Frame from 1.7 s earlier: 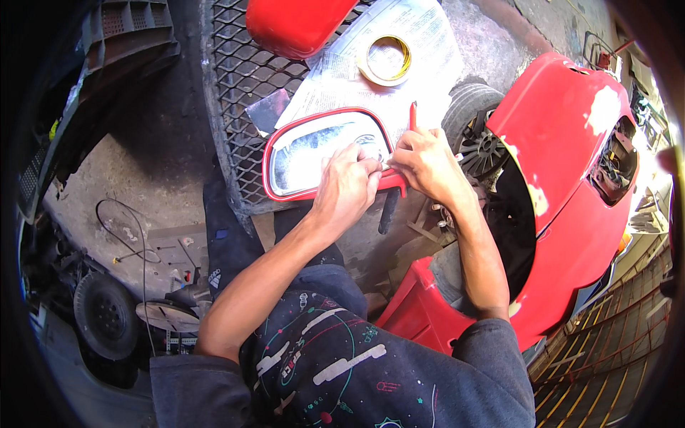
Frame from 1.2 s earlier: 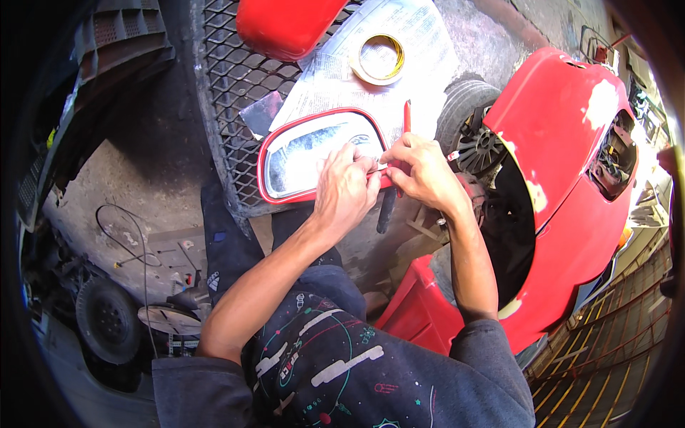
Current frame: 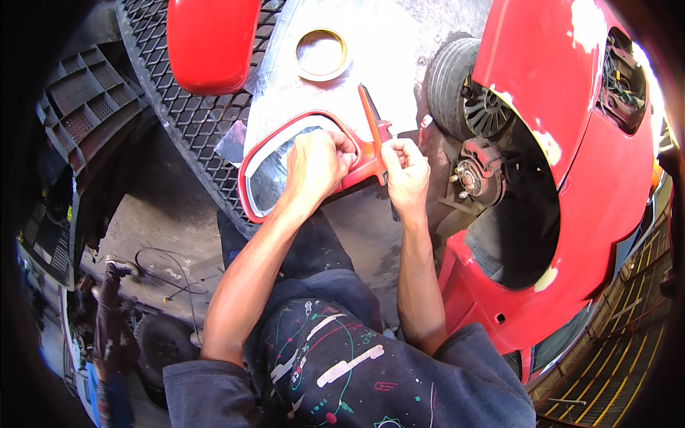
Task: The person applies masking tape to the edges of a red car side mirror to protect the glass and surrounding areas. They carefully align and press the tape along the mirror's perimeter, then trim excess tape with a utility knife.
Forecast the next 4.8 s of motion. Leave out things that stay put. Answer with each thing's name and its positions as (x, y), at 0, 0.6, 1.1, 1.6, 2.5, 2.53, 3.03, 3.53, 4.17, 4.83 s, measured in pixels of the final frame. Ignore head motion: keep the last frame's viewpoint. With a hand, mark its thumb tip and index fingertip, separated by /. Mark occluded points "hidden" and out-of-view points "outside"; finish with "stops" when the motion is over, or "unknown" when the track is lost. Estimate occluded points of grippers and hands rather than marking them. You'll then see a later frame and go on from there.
red side mirror with tape-edged glass: (300, 166) (301, 167) (302, 163) (305, 161) (310, 170) (311, 168) (308, 165) (316, 163) (319, 160) (341, 156)
left hand: (349, 155)/(347, 151) (346, 153)/(321, 131) (290, 205)/(286, 199) (301, 191)/(295, 188) (299, 200)/(278, 177) (299, 200)/(278, 177) (277, 197)/(248, 181) (271, 208)/(271, 191) (271, 208)/(271, 189) (298, 192)/(296, 180)
right hand: (385, 148)/(383, 148) (385, 153)/(384, 149) (360, 149)/(361, 141) (357, 152)/(352, 143) (337, 187)/(335, 164) (335, 186)/(334, 162) (328, 173)/(342, 156) (286, 210)/(291, 189) (277, 197)/(281, 187) (291, 189)/(291, 181)

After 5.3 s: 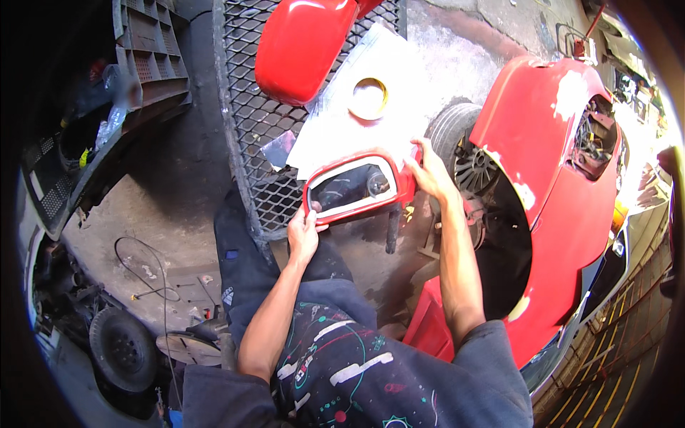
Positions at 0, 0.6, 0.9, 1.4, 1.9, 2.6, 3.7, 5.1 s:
red side mirror with tape-edged glass: (353, 187) (293, 176) (299, 174) (308, 173) (293, 163) stops
roll of masking tape: (368, 100) (368, 100) (368, 100) (371, 104) (333, 146) (349, 203) (353, 122) (362, 127)
strip of masking tape: hidden hidden hidden hidden hidden (281, 223) (226, 151) (284, 184)
left hand: (311, 211)/(317, 203) (237, 152)/(239, 152) (260, 166)/(250, 156) (277, 173)/(254, 163) (296, 158)/(297, 130) (238, 223)/(237, 221) (199, 195)/(212, 183) (237, 195)/(235, 185)
right hand: (404, 159)/(413, 140) (366, 180)/(378, 182) (364, 186)/(376, 186) (367, 130)/(372, 112) (324, 179)/(333, 164) (323, 233)/(339, 186) (340, 122)/(354, 94) (325, 186)/(321, 163)

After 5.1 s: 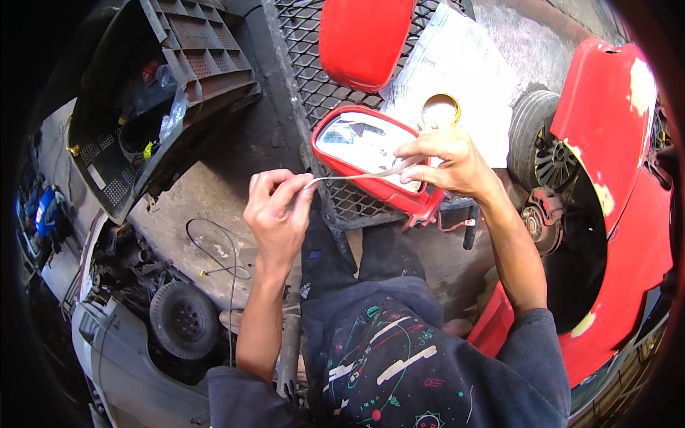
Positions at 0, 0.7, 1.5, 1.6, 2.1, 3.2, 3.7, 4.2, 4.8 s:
strip of masking tape: (359, 175) (337, 164) (337, 174) (346, 185) (229, 142) (329, 197) (303, 189) (330, 225) hidden
left hand: (309, 186)/(306, 176) (326, 179)/(319, 173) (304, 194)/(298, 187) (313, 205)/(306, 198) (248, 184)/(249, 173) (322, 185)/(293, 149) (301, 223)/(284, 145) (317, 238)/(357, 198) (325, 192)/(298, 168)
right hand: (403, 178)/(398, 154) (369, 157)/(362, 127) (376, 168)/(376, 159) (388, 171)/(386, 165) (418, 171)/(413, 125) (340, 249)/(387, 137) (385, 212)/(388, 154) (346, 247)/(341, 231) (355, 133)/(342, 130)

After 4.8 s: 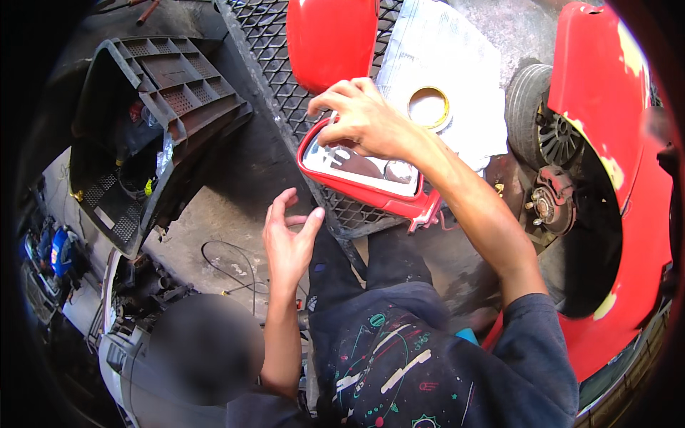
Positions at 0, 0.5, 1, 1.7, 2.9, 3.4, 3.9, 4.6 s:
strip of masking tape: hidden hidden hidden (324, 176) hidden (304, 161) stops
left hand: (320, 208)/(291, 188) (330, 193)/(311, 186) (330, 193)/(312, 187) (304, 186)/(310, 184) (344, 214)/(312, 185) (305, 174)/(293, 169) (306, 168)/(298, 165) (306, 174)/(302, 172)
right hand: (341, 145)/(325, 144) (316, 143)/(302, 149) (308, 149)/(300, 150) (336, 172)/(325, 152) (317, 154)/(312, 151) (316, 152)/(313, 150) (312, 157)/(313, 151) (311, 159)/(310, 154)

